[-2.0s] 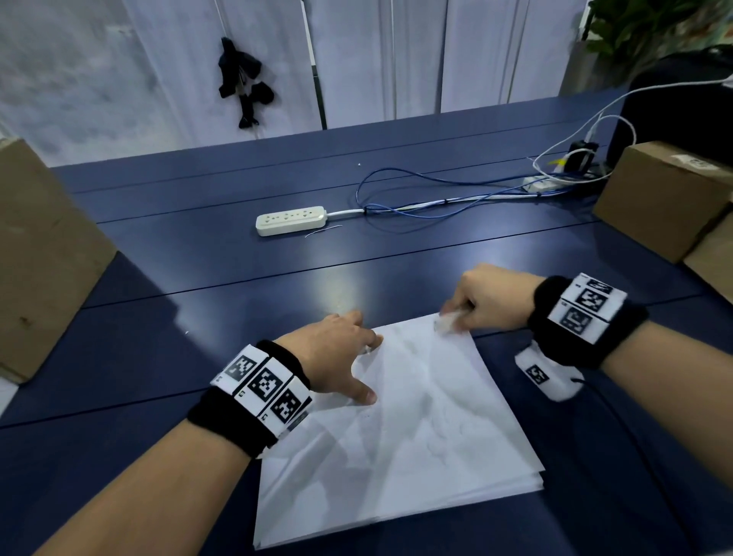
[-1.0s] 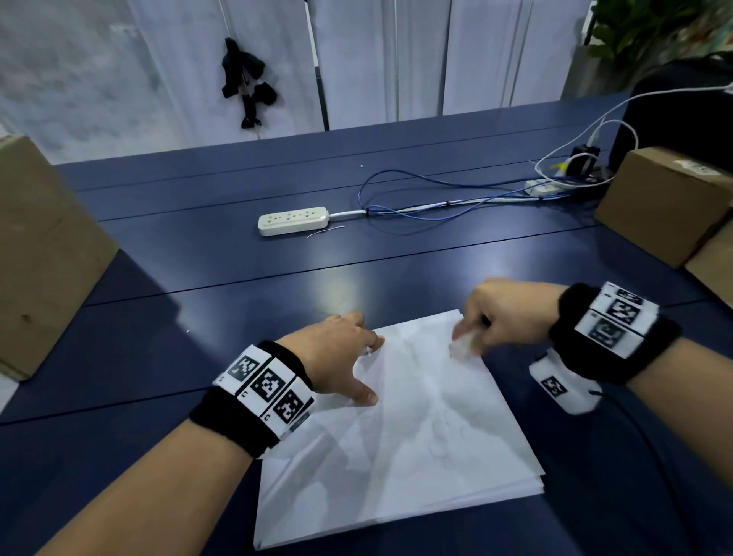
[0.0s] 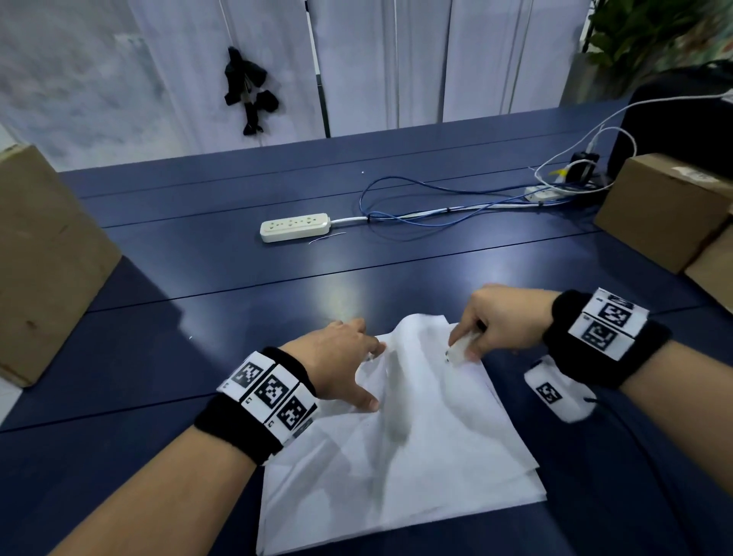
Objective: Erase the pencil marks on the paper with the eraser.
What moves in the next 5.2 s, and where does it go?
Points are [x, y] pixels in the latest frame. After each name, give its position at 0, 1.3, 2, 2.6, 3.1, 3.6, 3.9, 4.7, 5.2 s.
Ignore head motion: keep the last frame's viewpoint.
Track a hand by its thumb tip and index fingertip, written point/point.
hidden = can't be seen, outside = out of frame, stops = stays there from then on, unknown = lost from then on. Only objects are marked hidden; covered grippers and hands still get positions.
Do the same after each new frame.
small white eraser: [459, 350] [468, 388] [454, 446] [437, 442] [434, 405] [444, 428] [436, 404] [448, 414] [445, 402]
left hand: [378, 405]/[378, 353] [385, 404]/[383, 356] [395, 488]/[391, 415] stops
right hand: [462, 357]/[446, 347] [464, 405]/[463, 382] [455, 453]/[430, 438] [443, 452]/[423, 443] [430, 411]/[424, 406] [452, 439]/[442, 427] [438, 414]/[439, 406] [451, 421]/[436, 415] [450, 407]/[439, 398]

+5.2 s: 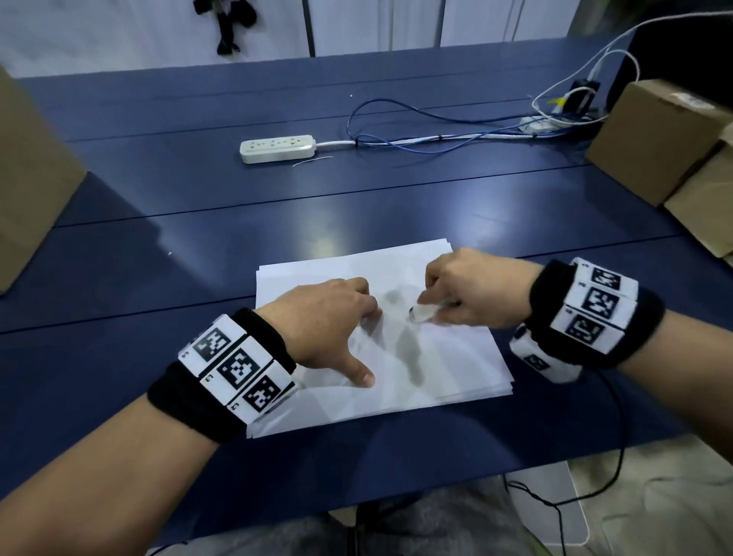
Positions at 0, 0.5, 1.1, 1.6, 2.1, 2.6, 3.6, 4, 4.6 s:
small white eraser: [426, 312] [431, 341] [438, 357] [427, 319] [427, 307] [440, 326] [450, 364] [452, 371] [436, 296]
right hand: [431, 315]/[421, 309] [438, 342]/[418, 338] [444, 361]/[421, 352] [434, 324]/[412, 316] [430, 308]/[410, 299] [443, 330]/[423, 323] [452, 368]/[426, 360] [459, 376]/[430, 370] [437, 304]/[431, 300]

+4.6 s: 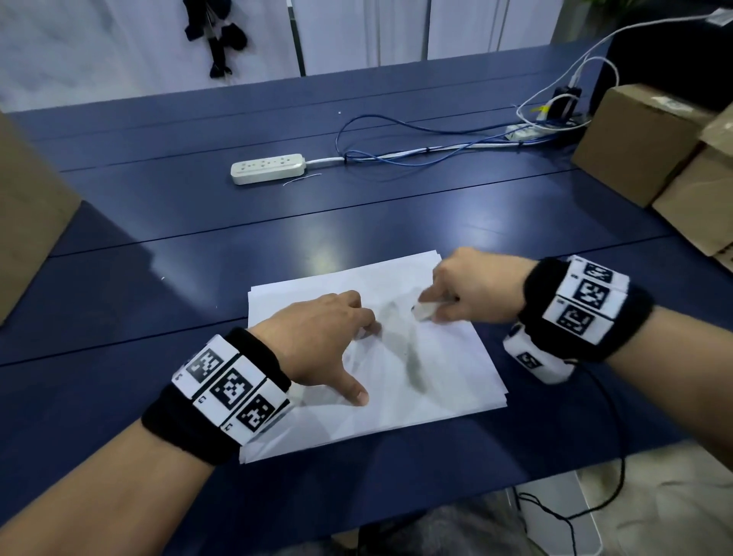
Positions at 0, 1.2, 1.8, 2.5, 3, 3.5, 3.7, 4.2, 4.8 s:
small white eraser: [426, 310] [439, 343] [432, 319] [431, 322] [427, 306] [438, 317] [451, 364] [437, 317] [442, 350]
right hand: [427, 317]/[422, 313] [441, 347]/[422, 338] [434, 324]/[420, 317] [432, 328]/[428, 324] [423, 313]/[412, 305] [441, 323]/[430, 318] [457, 366]/[438, 362] [442, 326]/[425, 317] [447, 354]/[422, 344]

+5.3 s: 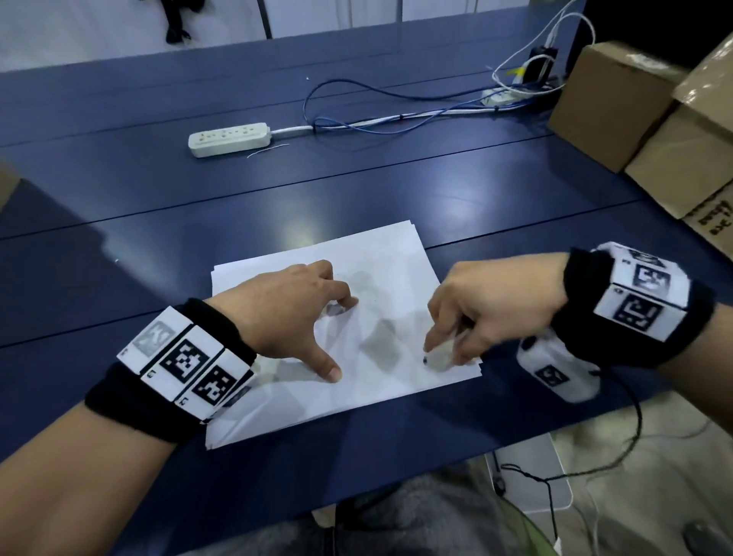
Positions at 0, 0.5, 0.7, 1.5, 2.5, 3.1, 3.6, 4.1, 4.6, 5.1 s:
small white eraser: [442, 354] [433, 347] [412, 285] [416, 282] [423, 318] [425, 328] [420, 283] [423, 286] [437, 332] [455, 370]
left hand: [341, 381]/[352, 308] [341, 381]/[351, 309] [343, 381]/[353, 309] [358, 363]/[358, 303] [367, 350]/[352, 310] [367, 349]/[355, 308] [369, 348]/[369, 300] stops
right hand: [448, 354]/[417, 348] [437, 349]/[410, 341] [412, 288]/[411, 286] [409, 289]/[396, 282] [428, 323]/[406, 316] [433, 326]/[407, 321] [419, 292]/[402, 283] [426, 292]/[404, 283] [444, 332]/[413, 326] [462, 372]/[425, 362]

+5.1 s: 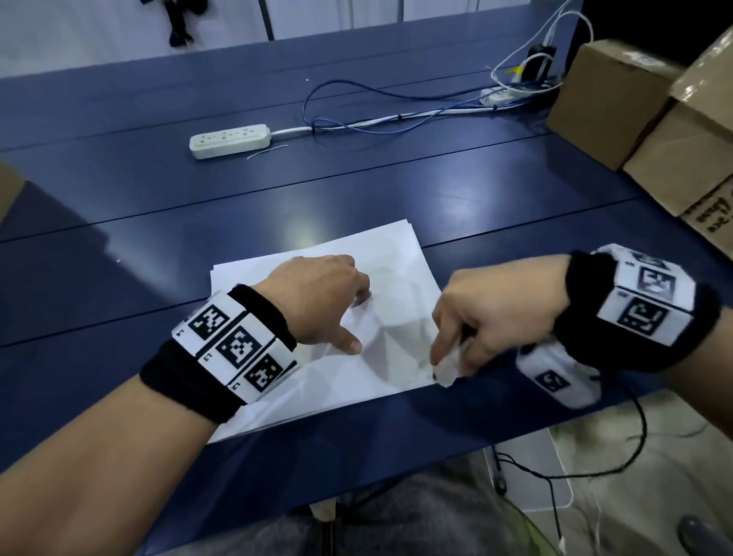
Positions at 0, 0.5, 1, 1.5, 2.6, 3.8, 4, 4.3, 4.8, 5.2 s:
small white eraser: [449, 367] [433, 336] [417, 277] [419, 296] [423, 298] [445, 343] [431, 277] [431, 290] [432, 275] [429, 276]
left hand: [362, 346]/[360, 299] [363, 346]/[362, 298] [364, 345]/[366, 297] [366, 343]/[383, 293] [388, 350]/[381, 298] stops
right hand: [455, 369]/[420, 360] [438, 337]/[409, 330] [417, 288]/[413, 284] [422, 301]/[401, 291] [430, 307]/[409, 300] [452, 346]/[420, 340] [431, 285]/[413, 275] [435, 304]/[413, 298] [428, 286]/[414, 278] [426, 286]/[411, 276]

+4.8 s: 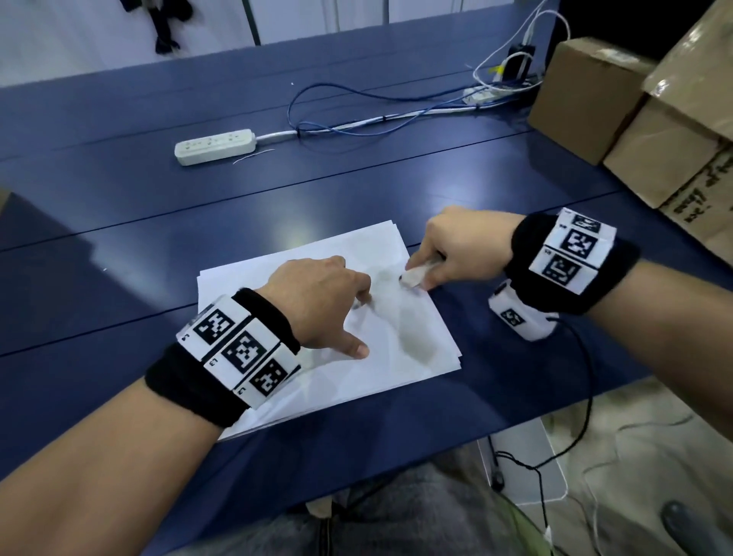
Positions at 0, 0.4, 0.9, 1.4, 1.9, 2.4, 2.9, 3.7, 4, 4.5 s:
small white eraser: [416, 274] [413, 275] [424, 291] [440, 333] [434, 322] [412, 297] [418, 281] stops
left hand: [372, 351]/[367, 298] [373, 350]/[366, 299] [372, 350]/[365, 297] [370, 350]/[363, 298] [375, 350]/[365, 300] [385, 350]/[364, 302] [387, 346]/[380, 295] stops
right hand: [412, 285]/[398, 277] [410, 285]/[395, 275] [426, 302]/[407, 293] [445, 335]/[418, 329] [439, 330]/[415, 317] [419, 305]/[399, 298] [420, 292]/[401, 282] stops

